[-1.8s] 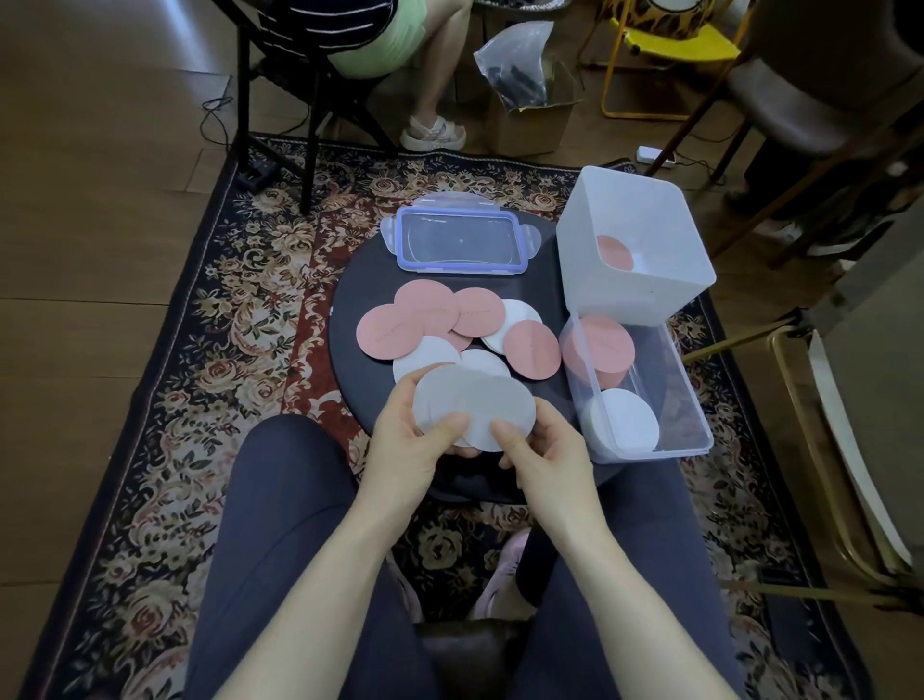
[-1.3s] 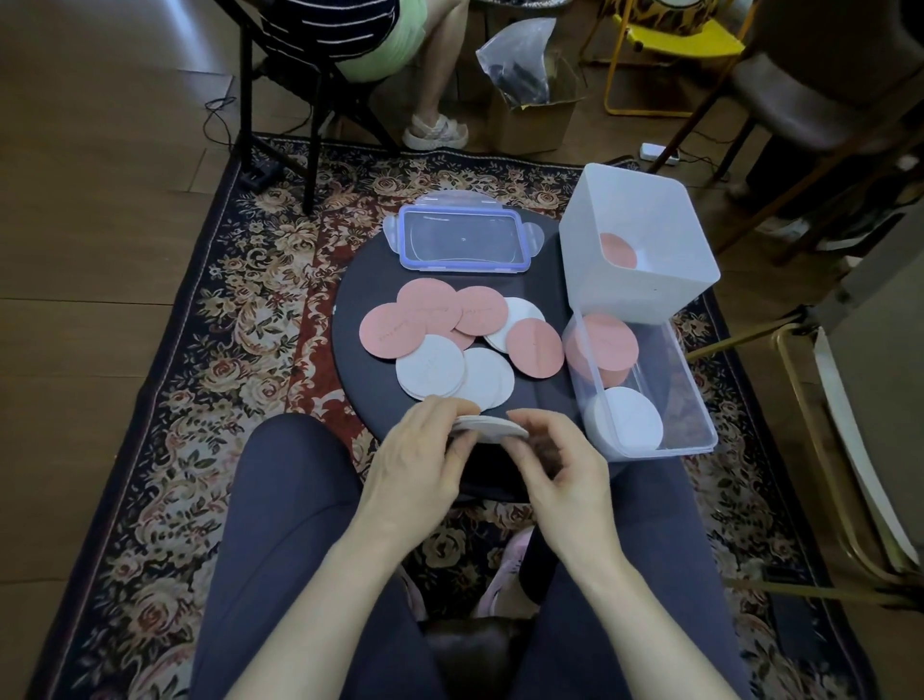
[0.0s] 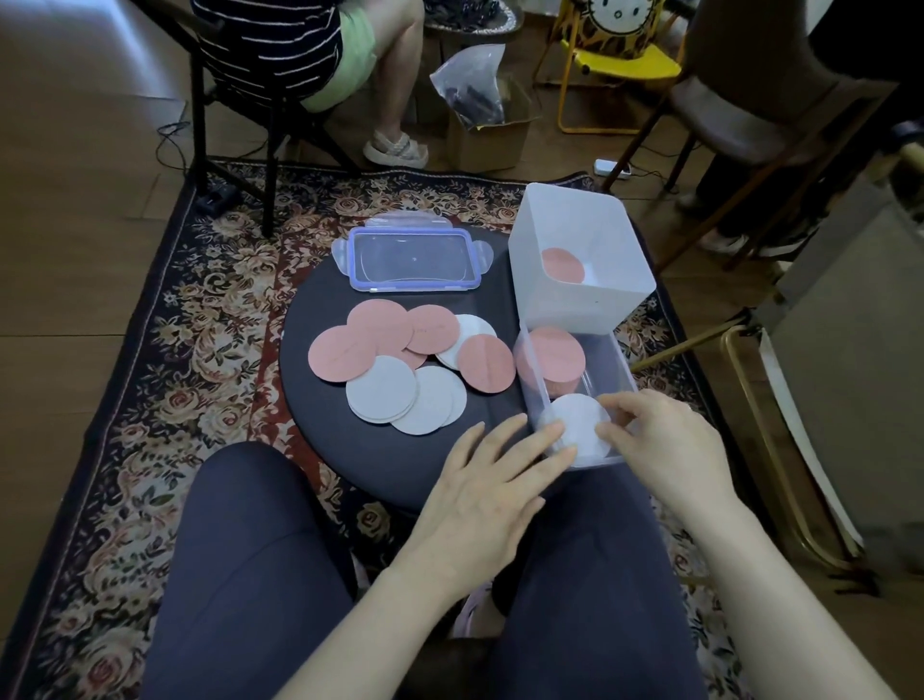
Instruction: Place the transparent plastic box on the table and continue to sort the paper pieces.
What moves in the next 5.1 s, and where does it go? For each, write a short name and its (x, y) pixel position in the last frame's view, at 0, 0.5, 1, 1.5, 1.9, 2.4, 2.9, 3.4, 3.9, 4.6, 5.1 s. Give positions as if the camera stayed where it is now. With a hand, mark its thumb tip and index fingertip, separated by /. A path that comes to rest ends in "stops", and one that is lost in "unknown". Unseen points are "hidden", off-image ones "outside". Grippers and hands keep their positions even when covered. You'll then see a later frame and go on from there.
bunch of white paper discs: (381, 388) (381, 388) (381, 388) (391, 390) (415, 389) (430, 405) (418, 402) (411, 404) (363, 395) stops
left hand: (530, 496)/(564, 449) (527, 498)/(564, 446) (372, 402)/(322, 352) (397, 422)/(356, 356) (396, 422)/(355, 353) (406, 408)/(398, 374) (384, 399)/(385, 395) (390, 405)/(384, 389) (363, 397)/(353, 377) (355, 406)/(349, 379) (365, 399)/(361, 379)
right hand: (601, 420)/(592, 399) (602, 416)/(593, 390) (438, 455)/(425, 427) (384, 401)/(413, 369) (423, 393)/(435, 377) (455, 412)/(444, 405) (482, 410)/(475, 413) (453, 415)/(449, 426) (448, 404)/(452, 384) (443, 409)/(475, 399) (450, 408)/(446, 408)

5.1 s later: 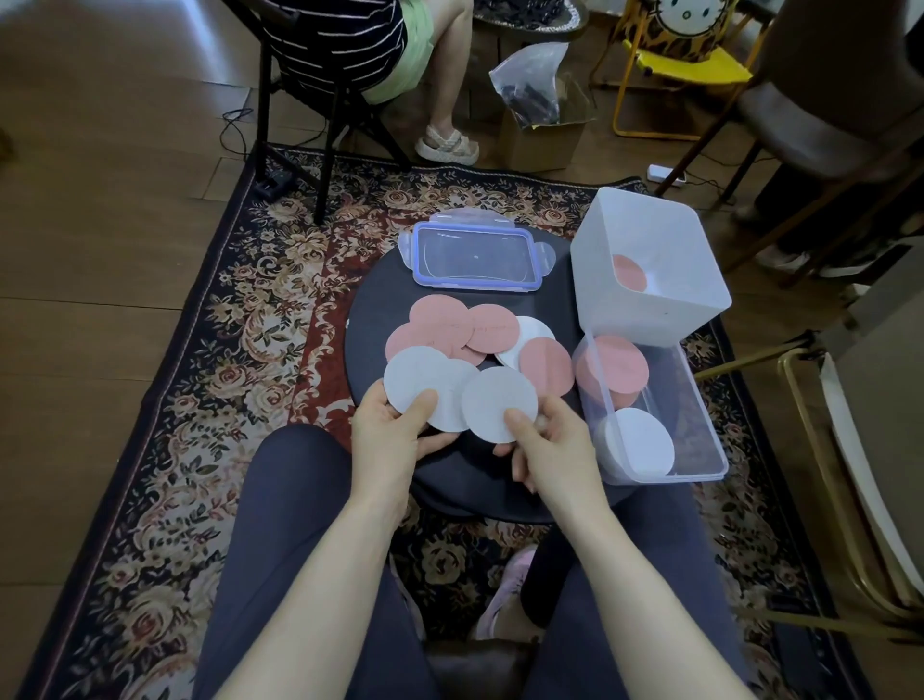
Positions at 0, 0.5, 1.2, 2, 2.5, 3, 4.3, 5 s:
bunch of white paper discs: (429, 387) (437, 391) (411, 390) (497, 416) (494, 430) (497, 441) (638, 440) (643, 441)
white paper disc: (498, 404) (471, 405) (446, 390) hidden hidden hidden hidden hidden
white paper disc: hidden (511, 388) (522, 421) (504, 429) hidden hidden hidden hidden
left hand: (427, 394)/(425, 373) (441, 402)/(420, 372) (413, 399)/(383, 376) (483, 430)/(474, 424) (488, 441)/(490, 418) (467, 439)/(467, 393) (586, 498)/(618, 444) (468, 375)/(444, 324)
right hand: (511, 410)/(507, 409) (503, 400)/(505, 408) (519, 430)/(543, 403) (515, 441)/(525, 419) (515, 445)/(516, 428) (530, 455)/(525, 413) (675, 432)/(668, 422) (554, 407)/(553, 373)

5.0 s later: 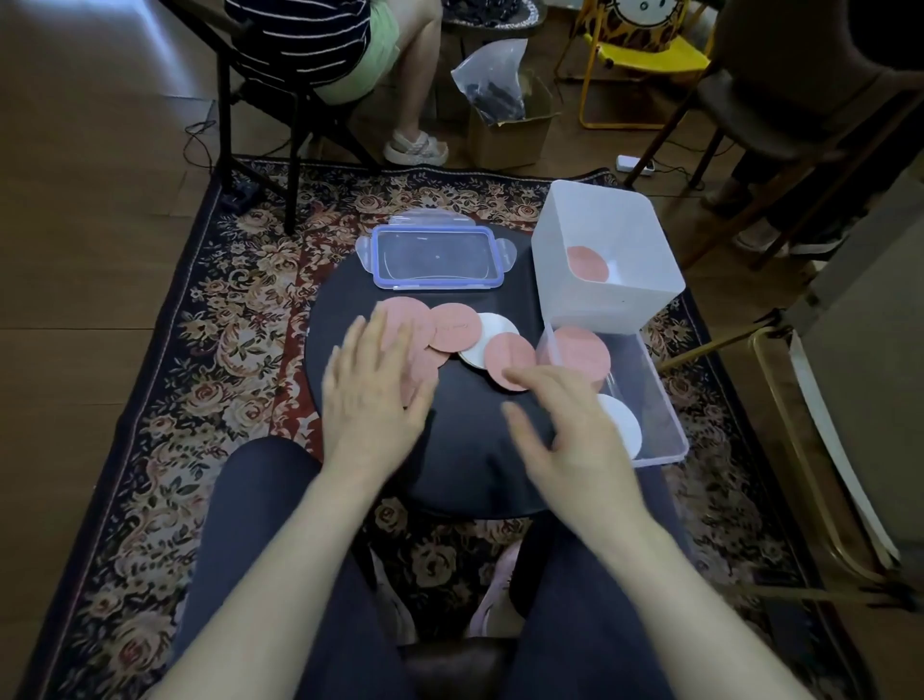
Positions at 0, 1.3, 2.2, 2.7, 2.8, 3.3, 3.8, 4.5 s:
pink paper disc: (384, 351) (407, 397) (344, 413) (349, 412) (350, 411) (404, 415) (397, 398) (396, 403)
pink paper disc: (419, 380) (424, 426) (407, 408) (417, 413) (418, 414) (448, 411) (418, 392) (416, 396)
pink paper disc: (510, 359) (465, 422) hidden hidden hidden hidden (479, 440) (486, 469)
left hand: (429, 376)/(404, 327) (434, 425)/(391, 381) (334, 416)/(316, 381) (342, 412)/(332, 386) (339, 410)/(333, 386) (381, 397)/(408, 395) (399, 401)/(401, 386) (397, 405)/(399, 391)
right hand: (509, 402)/(507, 368) (457, 444)/(484, 391) (412, 420)/(404, 366) (405, 420)/(431, 373) (411, 418)/(434, 386) (459, 412)/(459, 429) (485, 468)/(486, 457) (470, 481)/(499, 430)

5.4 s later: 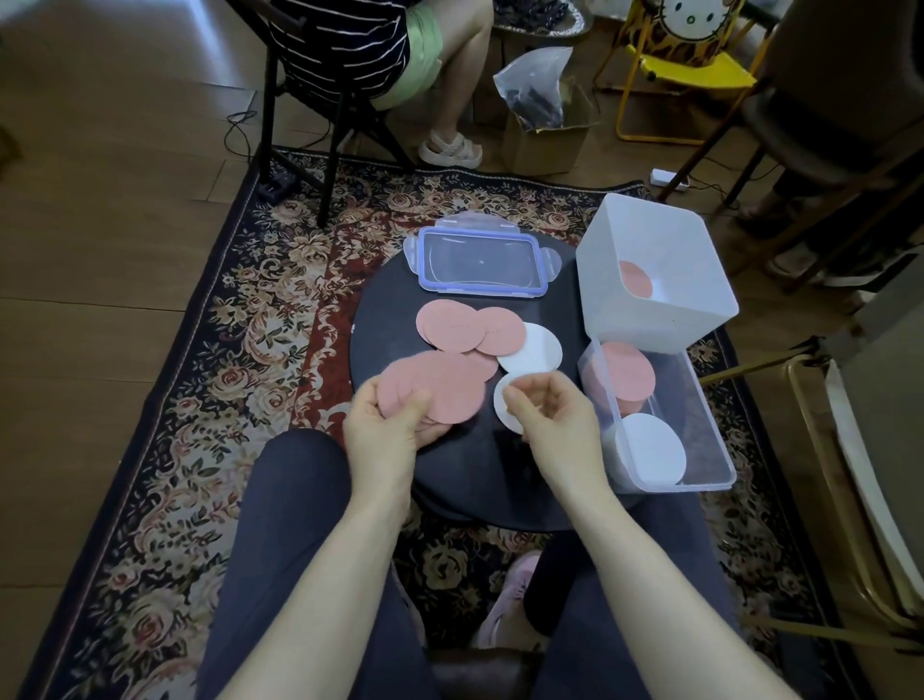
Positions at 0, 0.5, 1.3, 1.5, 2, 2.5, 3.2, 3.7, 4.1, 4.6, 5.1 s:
pink paper disc: (419, 390) (400, 380) (423, 395) (458, 409) (507, 436) (508, 443) (522, 444) (645, 371) (629, 368) stops
pink paper disc: (449, 387) (425, 376) hidden hidden hidden hidden hidden hidden hidden hidden hidden
pink paper disc: (455, 326) (454, 325) (481, 389) (480, 415) hidden hidden hidden hidden hidden hidden hidden
left hand: (423, 393)/(413, 374) (399, 385)/(388, 364) (422, 400)/(417, 377) (463, 415)/(450, 387) (487, 447)/(488, 430) (500, 450)/(508, 435) (507, 448)/(511, 441) (615, 502)/(639, 471) (603, 501)/(642, 470) (600, 484)/(630, 446) (453, 360)/(448, 321)
right hand: (507, 388)/(511, 388) (443, 343)/(475, 317) (507, 387)/(514, 396) (508, 408)/(514, 407) (526, 453)/(525, 441) (520, 460)/(496, 440) (548, 453)/(551, 450) (671, 374)/(677, 372) (656, 368)/(657, 368) (661, 364)/(663, 349) (498, 457)/(495, 428)

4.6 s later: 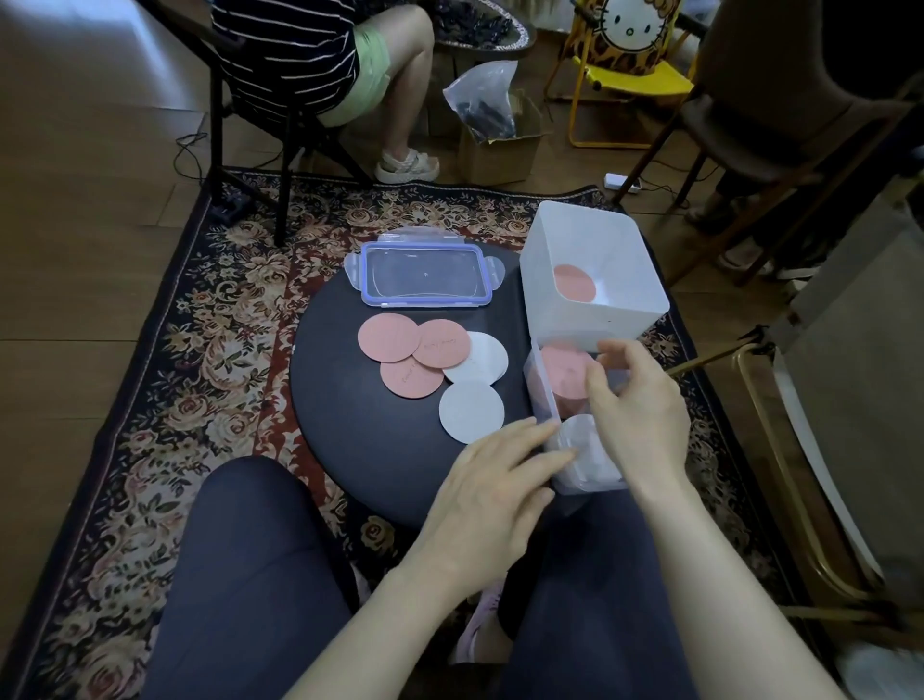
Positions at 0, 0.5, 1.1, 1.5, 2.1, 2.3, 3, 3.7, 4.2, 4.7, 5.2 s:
pink paper disc: (388, 336) (392, 335) (377, 399) (362, 380) (380, 377) (386, 375) (393, 383) (371, 384) (373, 384) (383, 387) (431, 425)
pink paper disc: (440, 343) (440, 343) (440, 343) (440, 343) (439, 343) (441, 343) (411, 392) (371, 384) (373, 384) (382, 384) hidden
pink paper disc: (411, 375) (411, 375) (411, 375) (411, 375) (411, 375) (411, 375) (412, 371) (412, 367) (426, 351) (412, 397) (430, 429)
left hand: (540, 488)/(568, 448) (396, 373)/(390, 335) (379, 420)/(369, 408) (317, 373)/(343, 394) (356, 382)/(354, 398) (360, 383)/(355, 400) (362, 389)/(367, 399) (353, 384)/(356, 364) (358, 383)/(358, 365) (379, 384)/(380, 379) (416, 430)/(419, 423)
right hand: (595, 364)/(598, 349) (443, 468)/(441, 440) (450, 468)/(442, 437) (450, 463)/(441, 437) (430, 348)/(462, 324) (455, 333)/(462, 327) (429, 387)/(425, 386) (406, 379)/(420, 332) (456, 346)/(452, 352) (438, 395)/(442, 400) (455, 436)/(452, 435)

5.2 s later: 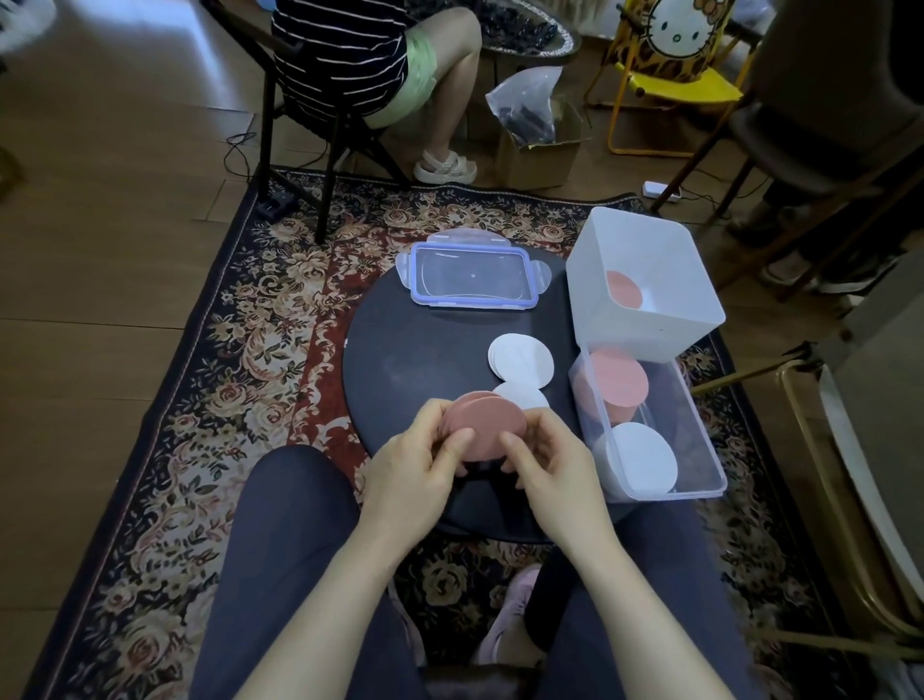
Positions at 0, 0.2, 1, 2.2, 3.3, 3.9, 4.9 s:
pink paper disc: (482, 424) (487, 426) (494, 449) (620, 376) stops
white paper disc: (521, 397) (521, 397) (521, 397) (523, 413) (447, 377) (415, 388) (427, 394)
small bunch of white paper discs: (520, 359) (520, 359) (520, 359) (520, 359) (520, 359) (513, 367) (504, 433)
left hand: (467, 428)/(470, 421) (466, 429)/(470, 425) (475, 453)/(486, 449) (515, 453)/(515, 430) (435, 386)/(435, 390) (413, 386)/(409, 355) (421, 401)/(418, 350)
right hand: (504, 436)/(503, 435) (505, 441)/(505, 432) (518, 457)/(524, 442) (644, 378)/(658, 373) (500, 396)/(516, 369) (506, 381)/(516, 353) (493, 466)/(527, 420)

